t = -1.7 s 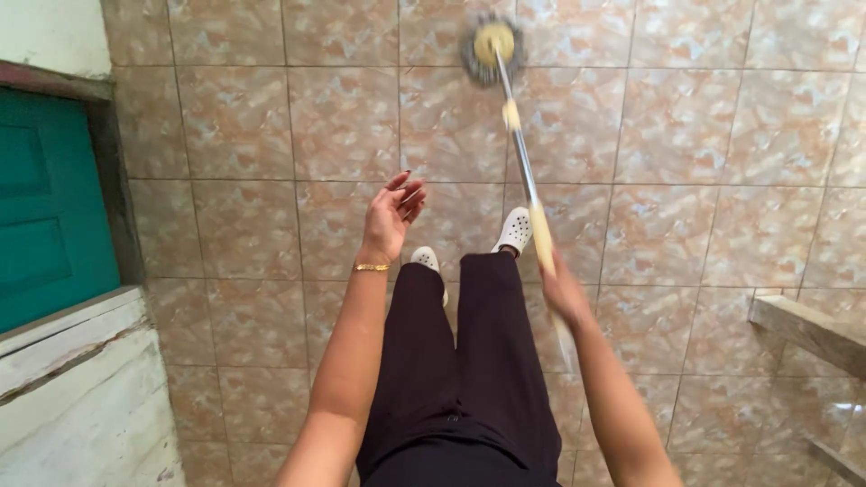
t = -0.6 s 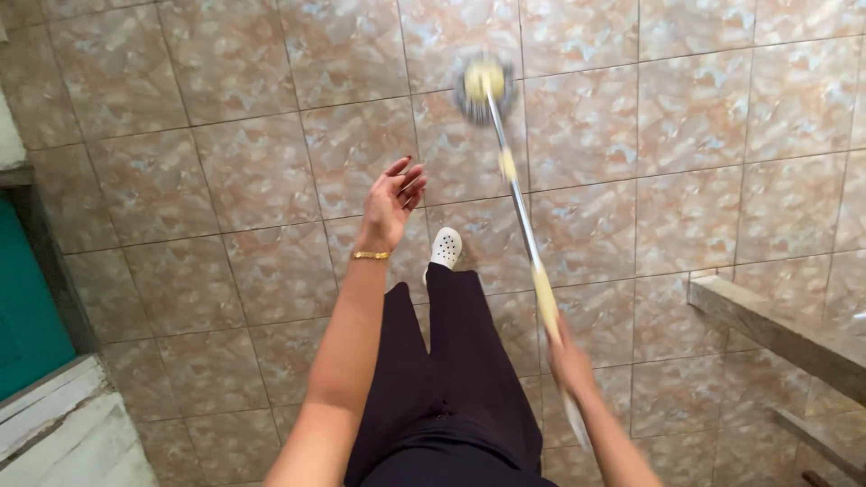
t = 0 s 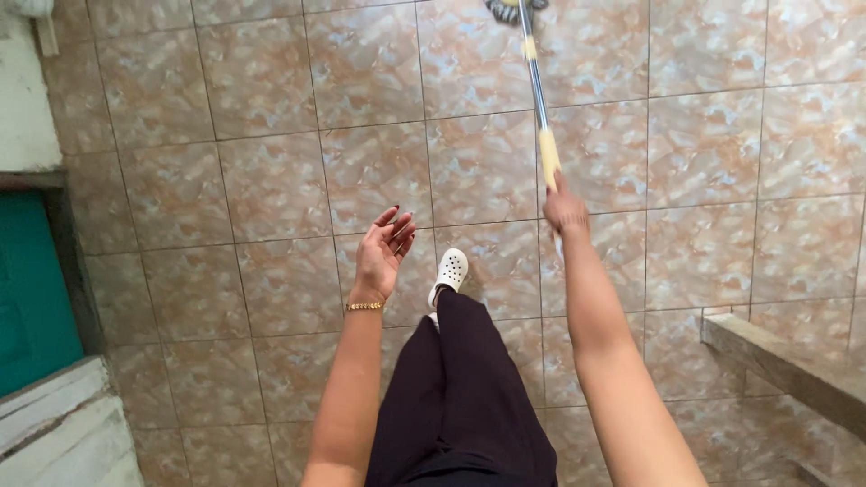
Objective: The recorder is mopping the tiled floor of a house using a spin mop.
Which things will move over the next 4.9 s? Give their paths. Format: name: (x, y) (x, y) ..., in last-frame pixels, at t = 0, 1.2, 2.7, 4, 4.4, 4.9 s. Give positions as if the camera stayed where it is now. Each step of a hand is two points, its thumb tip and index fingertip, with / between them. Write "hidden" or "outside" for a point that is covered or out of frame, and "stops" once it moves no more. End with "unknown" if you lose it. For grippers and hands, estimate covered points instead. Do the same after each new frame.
spin mop with yellow handle: (540, 106) (632, 266) (818, 202) outside outside (533, 348)
left hand: (387, 227)/(393, 209) (526, 308)/(534, 291) (746, 249)/(745, 233) outside (800, 306)/(793, 302) outside/(403, 484)
right hand: (547, 189)/(556, 167) (619, 360)/(633, 335) (778, 292)/(797, 277) (780, 201)/(760, 185) (765, 212)/(736, 199) (473, 381)/(477, 346)

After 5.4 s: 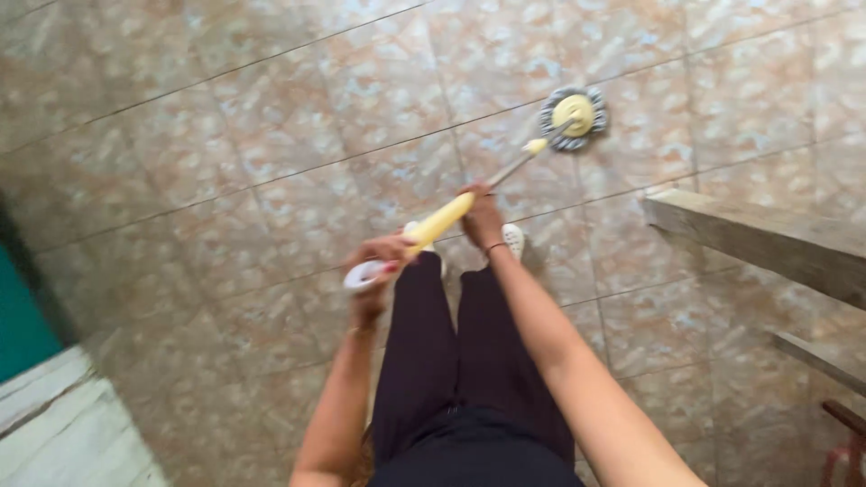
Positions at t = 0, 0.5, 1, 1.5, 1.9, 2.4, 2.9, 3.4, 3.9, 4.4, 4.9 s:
spin mop with yellow handle: (490, 184) (622, 164) (427, 284) (628, 215) (459, 280) (249, 431) (257, 317) (149, 407) (99, 331) (118, 238) (98, 355)
left hand: (387, 265)/(392, 264) (553, 227)/(559, 220) (258, 458)/(276, 459) (566, 280)/(577, 270) (343, 402)/(359, 366) outside (153, 449)/(160, 435) outside (47, 480)/(51, 465) (60, 361)/(60, 347) (110, 467)/(107, 455)
right hand: (463, 210)/(461, 194) (576, 192)/(581, 169) (399, 327)/(387, 306) (592, 230)/(599, 201) (443, 297)/(440, 267) (257, 463)/(256, 437) (302, 302)/(295, 286) (217, 401)/(197, 391) (178, 322)/(166, 312) (199, 228)/(188, 202) (185, 334)/(162, 328)

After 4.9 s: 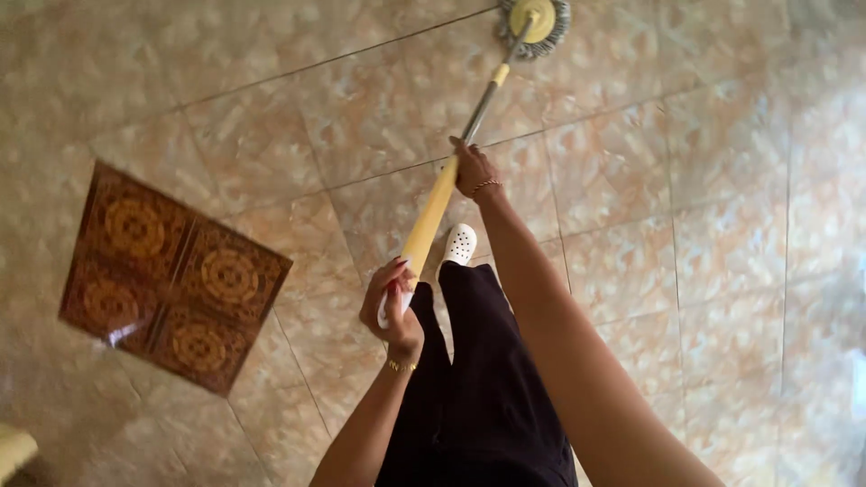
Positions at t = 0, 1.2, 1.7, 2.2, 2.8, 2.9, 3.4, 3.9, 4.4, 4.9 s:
spin mop with yellow handle: (470, 133) outside outside outside outside outside outside outside outside outside
left hand: (395, 283)/(404, 265) (392, 21)/(397, 22) outside (237, 94)/(235, 78) outside outside outside outside outside outside
right hand: (445, 168)/(453, 136) (463, 33)/outside outside outside outside outside outside outside (223, 32)/(206, 16) outside

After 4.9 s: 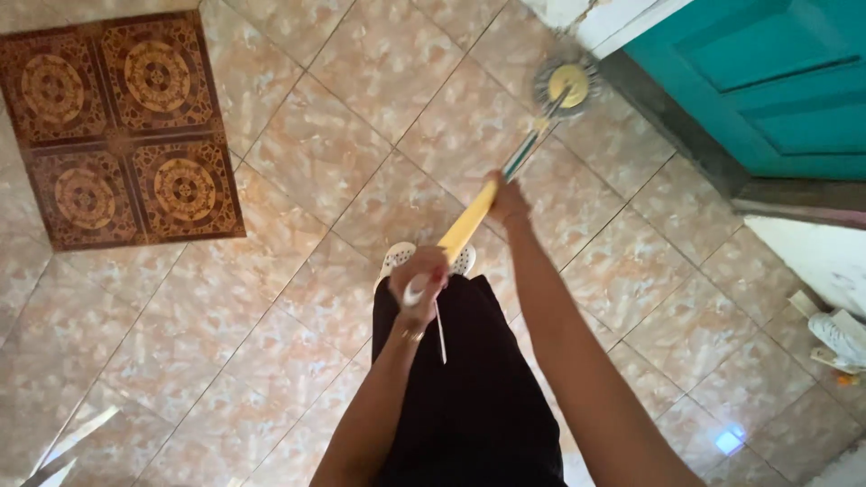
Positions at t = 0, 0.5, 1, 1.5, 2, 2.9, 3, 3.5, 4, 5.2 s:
spin mop with yellow handle: (507, 170) (429, 215) (556, 171) (520, 175) (292, 61) (384, 147) (353, 136) (412, 337) (335, 334) (133, 184)
left hand: (436, 276)/(439, 270) (292, 365)/(317, 353) (495, 241)/(493, 246) (420, 165)/(412, 177) outside outside outside (321, 327)/(318, 324) (210, 318)/(210, 318) outside
right hand: (478, 201)/(486, 174) (390, 248)/(408, 223) (510, 187)/(526, 175) (477, 194)/(491, 173) (243, 68)/(270, 61) (347, 133)/(361, 136) (315, 116)/(337, 110) (393, 307)/(424, 305) (332, 291)/(359, 292) (150, 153)/(165, 154)

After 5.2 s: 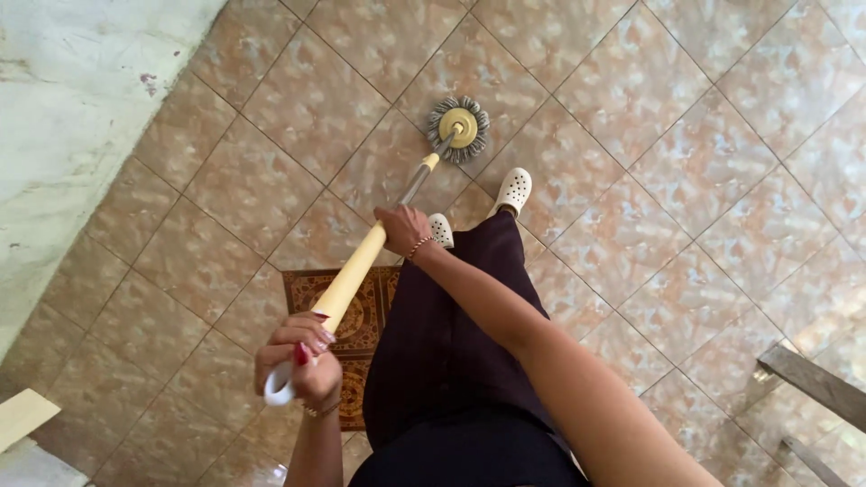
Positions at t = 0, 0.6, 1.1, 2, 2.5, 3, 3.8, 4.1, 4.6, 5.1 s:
spin mop with yellow handle: (399, 206) (407, 122) (505, 122) (788, 13) (743, 104) (599, 191) (823, 223) (764, 288) (837, 246) (824, 284)
left hand: (302, 347)/(303, 346) (319, 230)/(319, 234) (424, 185)/(417, 191) (784, 70)/(766, 74) (729, 144)/(717, 141) (567, 258)/(554, 255) (763, 248)/(818, 197) (781, 223)/(812, 187) (836, 213)/(856, 194) outside
right hand: (382, 233)/(382, 220) (391, 156)/(390, 143) (454, 140)/(469, 141) (683, 56)/(703, 49) (655, 126)/(657, 120) (510, 200)/(532, 185) (762, 263)/(770, 258) (711, 373)/(724, 360) (773, 314)/(775, 306) (761, 357)/(765, 350)

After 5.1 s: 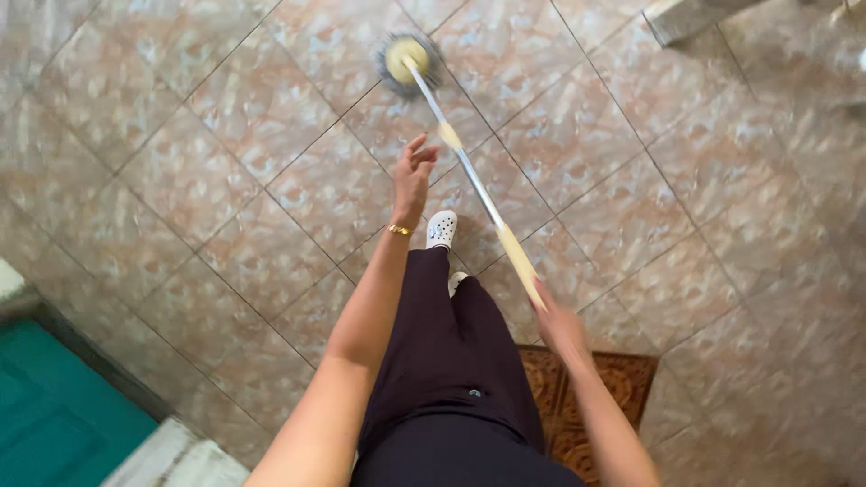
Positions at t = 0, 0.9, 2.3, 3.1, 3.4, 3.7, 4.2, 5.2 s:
spin mop with yellow handle: (484, 200) (630, 133) (776, 215) outside outside outside outside outside
left hand: (429, 162)/(424, 136) (512, 143)/(524, 125) (728, 192)/(734, 179) outside outside outside outside outside
right hand: (534, 305)/(537, 280) (610, 226)/(627, 209) (740, 294)/(754, 281) (844, 133)/(855, 124) outside outside outside outside

